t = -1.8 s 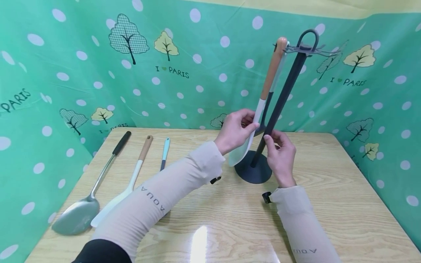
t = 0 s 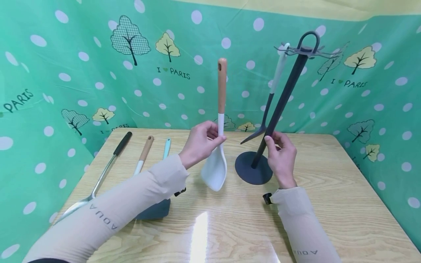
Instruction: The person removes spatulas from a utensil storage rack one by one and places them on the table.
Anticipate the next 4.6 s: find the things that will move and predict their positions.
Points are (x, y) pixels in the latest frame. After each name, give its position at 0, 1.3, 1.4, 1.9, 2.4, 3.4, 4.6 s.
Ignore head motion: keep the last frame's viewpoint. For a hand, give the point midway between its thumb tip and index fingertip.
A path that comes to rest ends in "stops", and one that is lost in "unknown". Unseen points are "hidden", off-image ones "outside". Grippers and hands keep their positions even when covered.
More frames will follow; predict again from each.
white spatula with wooden handle: (221, 131) (198, 157) (197, 159) (196, 166) (195, 170) (192, 174) (194, 174)
left hand: (221, 135) (198, 158) (197, 159) (195, 165) (194, 169) (190, 173) (190, 174)

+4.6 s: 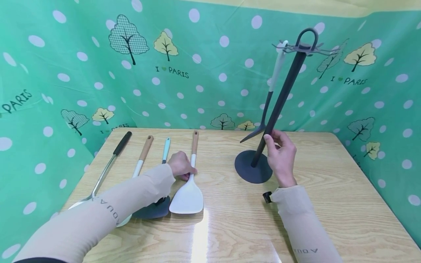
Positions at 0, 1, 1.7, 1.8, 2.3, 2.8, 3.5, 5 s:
white spatula with wooden handle: (192, 173) (197, 165) stops
dark gray spatula with mint handle: (268, 99) (268, 99) (268, 99) (268, 99) (268, 100) (268, 102) (264, 105) (251, 109)
left hand: (190, 173) (207, 157) (244, 132) (249, 129) (261, 113) (268, 107) (266, 111) (253, 112)

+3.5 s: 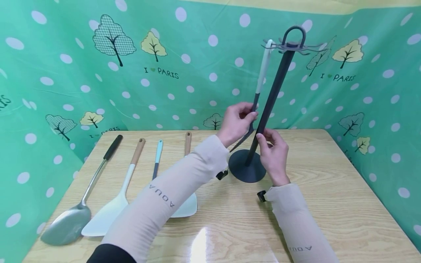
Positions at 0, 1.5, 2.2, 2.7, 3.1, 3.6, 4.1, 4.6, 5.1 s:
dark gray spatula with mint handle: (255, 104) (242, 109) (231, 122) (226, 133) (225, 138) (226, 148) (226, 157) (223, 164) (219, 167)
left hand: (257, 110) (243, 112) (233, 127) (228, 137) (228, 142) (228, 151) (227, 158) (224, 163) (220, 165)

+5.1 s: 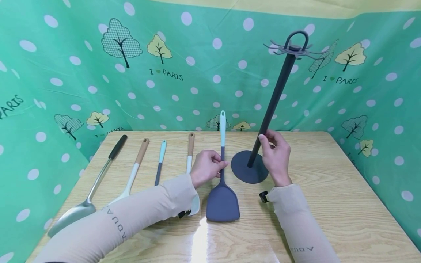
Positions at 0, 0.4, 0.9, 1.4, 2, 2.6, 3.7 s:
dark gray spatula with mint handle: (222, 167) (220, 169) (217, 171) (216, 171) (216, 173) stops
left hand: (223, 165) (220, 165) (217, 167) (216, 167) (215, 169) stops

